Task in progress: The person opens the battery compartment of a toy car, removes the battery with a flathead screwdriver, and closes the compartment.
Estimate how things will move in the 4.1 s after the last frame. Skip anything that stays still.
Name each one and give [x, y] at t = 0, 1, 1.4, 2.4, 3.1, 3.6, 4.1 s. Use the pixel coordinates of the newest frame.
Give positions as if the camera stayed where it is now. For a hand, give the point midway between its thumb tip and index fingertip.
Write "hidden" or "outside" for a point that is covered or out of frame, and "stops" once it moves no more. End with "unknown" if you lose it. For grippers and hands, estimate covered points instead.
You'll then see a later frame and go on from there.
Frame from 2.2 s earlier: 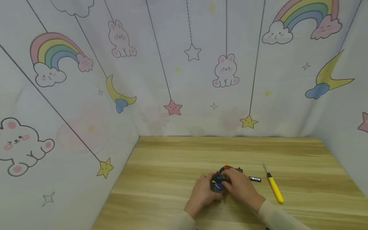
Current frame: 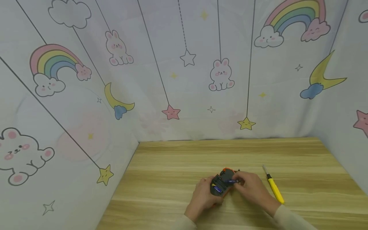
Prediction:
blue AA battery: [233, 181] [247, 184] [250, 186] [252, 187] [252, 186] [252, 185] hidden
right hand: [230, 180] [244, 184] [246, 186] [249, 187] [250, 186] [248, 182] [236, 183]

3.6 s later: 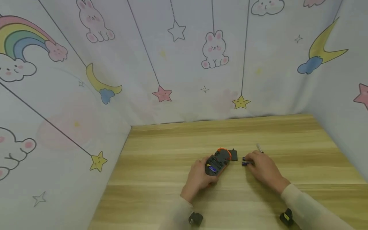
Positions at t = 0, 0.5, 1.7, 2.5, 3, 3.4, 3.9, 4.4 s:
right hand: [242, 160] [230, 162] [212, 168] [211, 167] [211, 167] [208, 165] [207, 166] [212, 166]

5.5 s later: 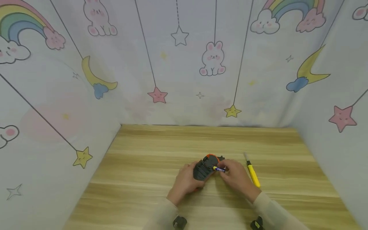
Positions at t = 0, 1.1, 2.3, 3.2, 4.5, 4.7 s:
blue AA battery: [219, 169] [230, 173] [233, 178] hidden [235, 177] [235, 177]
right hand: [214, 169] [224, 172] [228, 177] [220, 167] [204, 168] [205, 167]

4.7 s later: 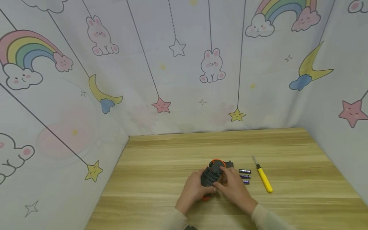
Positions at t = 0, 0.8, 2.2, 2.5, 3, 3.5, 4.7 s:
right hand: [213, 174] [213, 173] [212, 175] [212, 175] [215, 170] [218, 164] [220, 164]

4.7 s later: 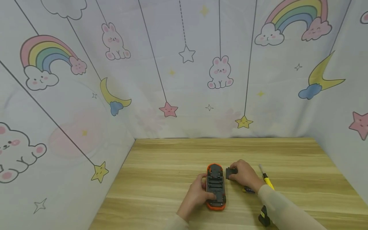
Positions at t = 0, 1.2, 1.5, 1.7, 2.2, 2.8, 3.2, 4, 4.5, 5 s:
dark plastic battery cover: [231, 172] [235, 168] [234, 168] [233, 168] [231, 169] [230, 169] [225, 171] [216, 180] [216, 182] [215, 183]
right hand: [226, 171] [232, 164] [231, 163] [230, 163] [228, 164] [226, 164] [222, 166] [215, 173] [213, 176] [213, 177]

